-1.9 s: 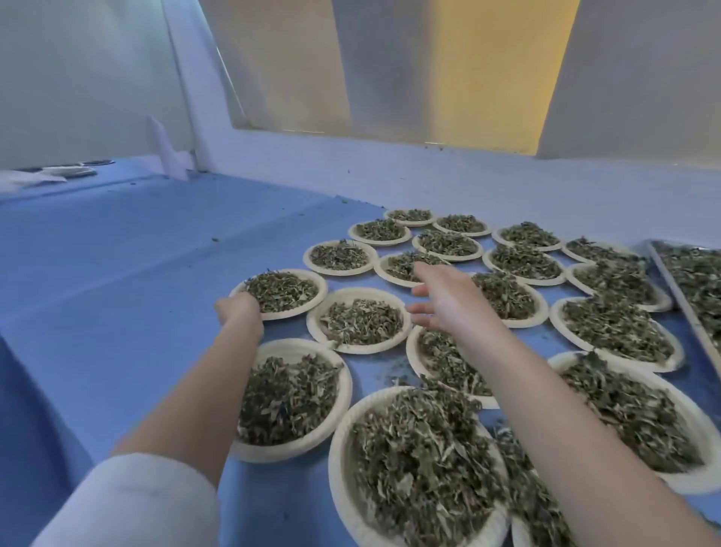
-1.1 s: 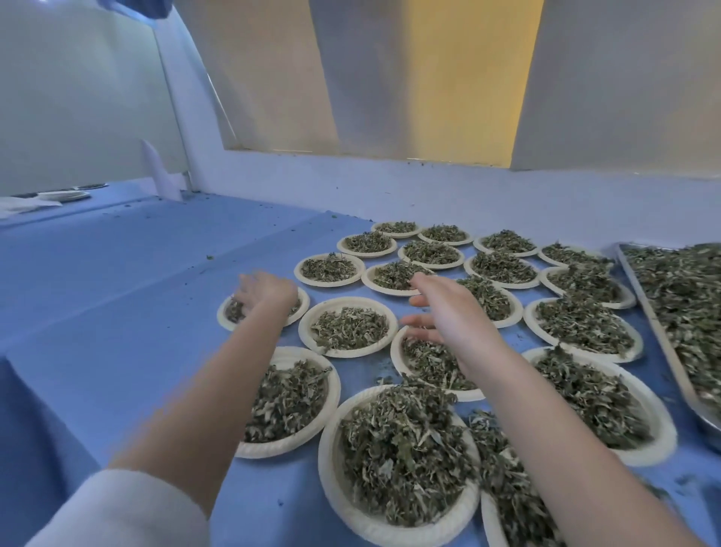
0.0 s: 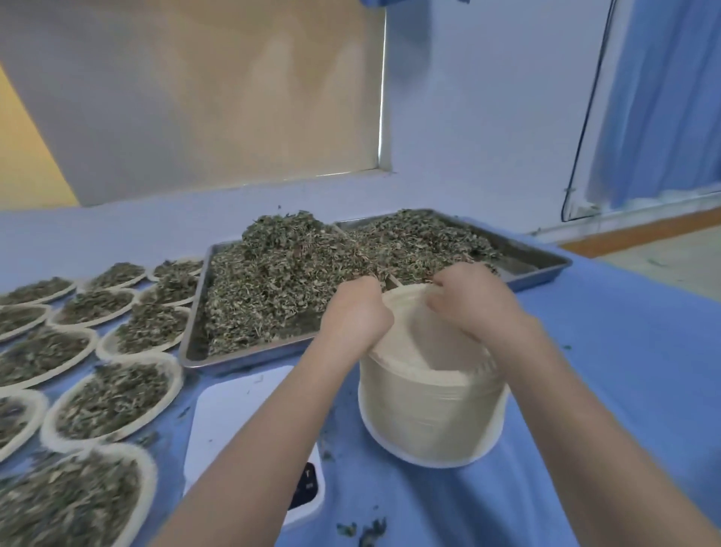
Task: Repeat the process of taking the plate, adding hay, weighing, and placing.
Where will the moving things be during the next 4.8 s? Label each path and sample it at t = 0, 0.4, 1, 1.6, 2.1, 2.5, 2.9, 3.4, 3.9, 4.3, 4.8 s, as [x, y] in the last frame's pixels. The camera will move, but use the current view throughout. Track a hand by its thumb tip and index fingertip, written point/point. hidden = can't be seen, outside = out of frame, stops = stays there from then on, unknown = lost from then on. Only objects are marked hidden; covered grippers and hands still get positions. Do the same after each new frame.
beige paper plate: [434, 333] [441, 325] [302, 294] [253, 397] [248, 401] stops
handful of dried leaves: hidden hidden hidden hidden hidden hidden hidden [243, 313] [228, 335] [226, 323] [227, 329]
left hand: [377, 311]/[379, 310] [380, 294]/[376, 303] [233, 272]/[254, 271] [177, 394]/[188, 372] [176, 392]/[149, 373] [174, 388]/[150, 370] [180, 385]/[148, 369] [217, 310]/[229, 312] [220, 335]/[219, 333] [219, 325]/[217, 325] [215, 341]/[217, 340]
right hand: [437, 290]/[441, 300] [436, 276]/[432, 271] [368, 273]/[366, 279] [296, 353]/[305, 339] [307, 354]/[323, 339] [306, 349]/[316, 342] [301, 355]/[321, 335] [253, 314]/[269, 287] [227, 359]/[215, 327] [227, 330]/[221, 308] [223, 339]/[216, 312]

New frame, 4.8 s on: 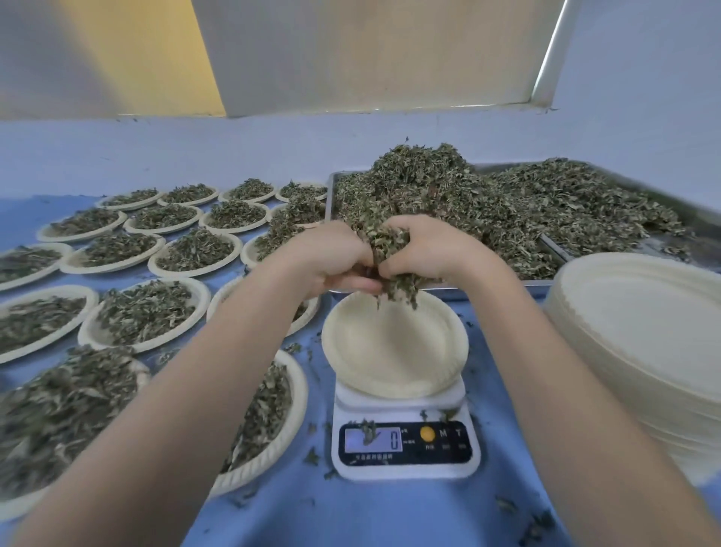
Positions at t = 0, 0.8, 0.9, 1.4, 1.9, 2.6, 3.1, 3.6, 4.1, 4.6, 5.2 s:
handful of dried leaves: [391, 262] [398, 341] stops
left hand: [372, 272]/[378, 271] [368, 281]/[374, 247] [369, 281]/[376, 246] [366, 264]/[372, 240] [338, 254]/[345, 236] [337, 277]/[343, 253] [330, 282]/[334, 262] [322, 290]/[327, 267] [319, 295]/[325, 273] [323, 297]/[328, 275] [342, 306]/[338, 288]
right hand: [379, 271]/[370, 240] [367, 281]/[372, 242] [366, 283]/[372, 245] [372, 267]/[383, 245] [380, 296]/[368, 285] [368, 265]/[375, 245] [378, 266]/[393, 241] [377, 273]/[384, 275] [378, 251]/[367, 257] [369, 251]/[382, 244] [399, 277]/[421, 276]

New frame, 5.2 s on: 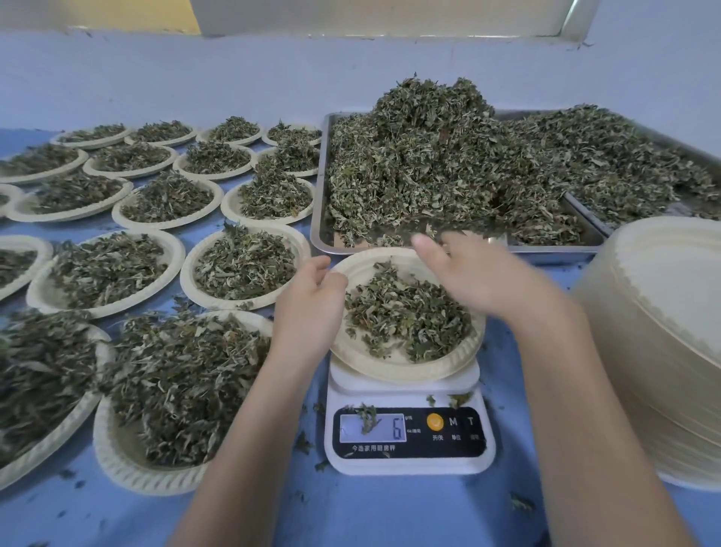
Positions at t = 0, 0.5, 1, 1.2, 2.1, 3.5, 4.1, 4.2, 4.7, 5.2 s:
beige paper plate: [406, 315] [337, 291] [185, 166] [206, 112] [242, 122] [256, 132] stops
beige paper plate: [679, 282] [679, 282] hidden hidden hidden [705, 301] outside outside [508, 191] [400, 301]
handful of dried leaves: [406, 315] [339, 291] [182, 162] [200, 109] [240, 121] [257, 131] stops
left hand: [339, 270]/[335, 249] [252, 275]/[253, 232] [103, 162]/[111, 158] [144, 113]/[151, 122] [186, 101]/[200, 119] [617, 262]/[599, 264] [626, 221]/[615, 222] [642, 206]/[638, 194] [430, 155]/[435, 111] [327, 281]/[324, 239]
right hand: [408, 238]/[431, 238] [408, 228]/[403, 214] [252, 181]/[252, 186] [236, 145]/[232, 143] [249, 121]/[244, 136] outside outside outside [603, 136]/[581, 145] [470, 279]/[457, 256]

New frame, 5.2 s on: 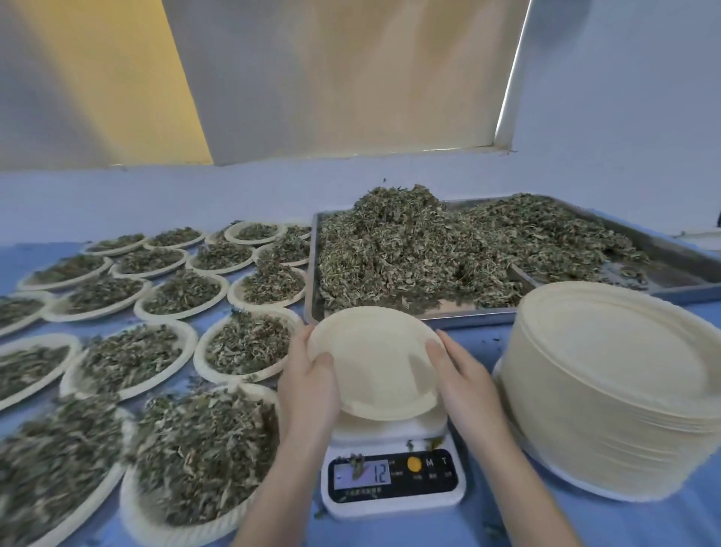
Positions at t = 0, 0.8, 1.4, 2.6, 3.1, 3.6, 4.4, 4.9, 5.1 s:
beige paper plate: [377, 362] [379, 376] stops
handful of dried leaves: hidden hidden hidden hidden hidden [354, 280] [359, 273] [375, 278] [390, 362]
left hand: [318, 350]/[315, 316] [339, 355]/[301, 337] [340, 353]/[300, 336] [341, 355]/[298, 339] [345, 295]/[331, 260] [339, 286]/[343, 287] [340, 270]/[339, 269] [341, 269]/[341, 280] [324, 298]/[330, 299]
right hand: [429, 339]/[419, 322] [449, 342]/[450, 332] [444, 342]/[446, 327] [432, 389]/[464, 346] [393, 276]/[416, 260] [352, 273]/[352, 229] [355, 243]/[370, 233] [371, 253]/[373, 235] [366, 357]/[351, 310]

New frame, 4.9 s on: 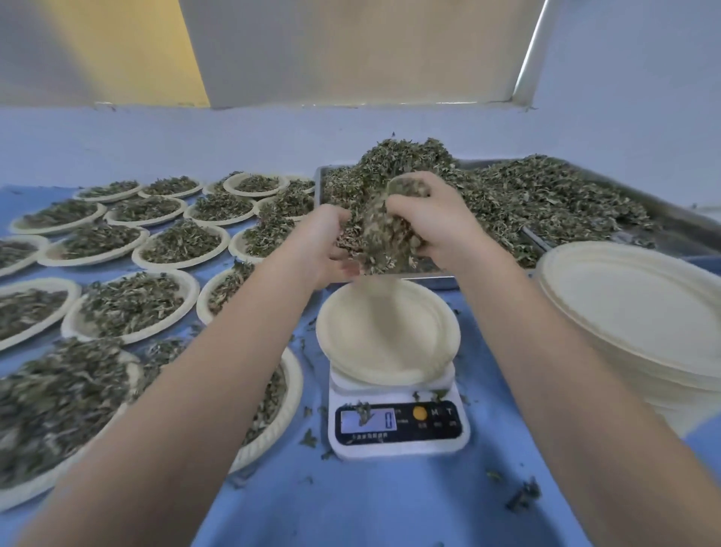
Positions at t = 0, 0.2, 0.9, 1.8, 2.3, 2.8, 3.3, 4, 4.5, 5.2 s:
beige paper plate: [388, 330] [388, 330] [388, 330] [388, 330] [388, 330] [388, 330] [388, 331] [241, 217] [225, 193] [227, 217]
handful of dried leaves: [388, 231] [400, 316] [385, 330] [385, 330] [385, 330] [385, 330] [388, 330] [238, 214] [221, 190] [225, 204]
pinch of dried leaves: hidden hidden hidden [388, 242] [398, 253] [399, 243] hidden hidden hidden hidden
left hand: [351, 219]/[350, 233] [333, 250]/[339, 251] [321, 265]/[316, 246] [307, 267]/[309, 252] [328, 268]/[328, 248] [319, 281]/[317, 261] [338, 298]/[311, 279] [181, 233]/[181, 230] [178, 193]/[185, 199] [222, 200]/[221, 186]
right hand: [385, 203]/[388, 185] [376, 310]/[362, 263] [375, 261]/[378, 230] [365, 232]/[370, 223] [376, 244]/[378, 238] [378, 233]/[383, 232] [417, 267]/[432, 256] [289, 194]/[299, 209] [268, 199]/[268, 203] [251, 179]/[264, 164]

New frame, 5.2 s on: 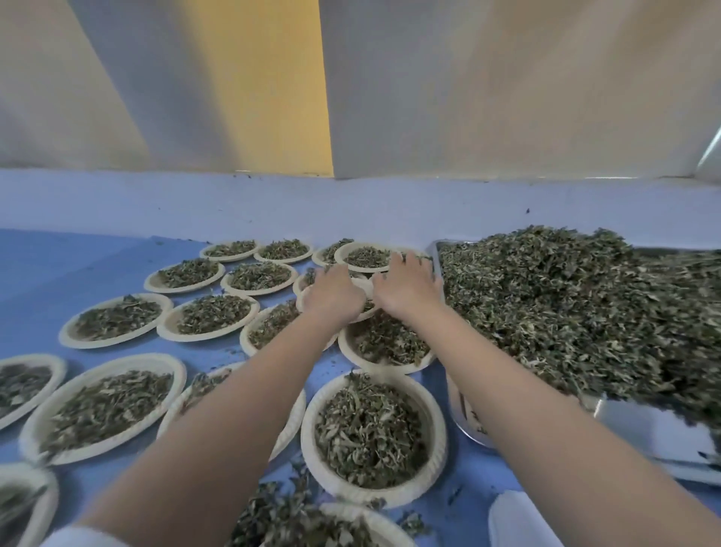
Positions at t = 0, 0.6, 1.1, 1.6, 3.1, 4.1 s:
left hand: [344, 291]/[342, 271] outside outside outside [499, 539]/[442, 472] [510, 546]/[449, 471]
right hand: [380, 270]/[394, 251] outside outside outside outside outside

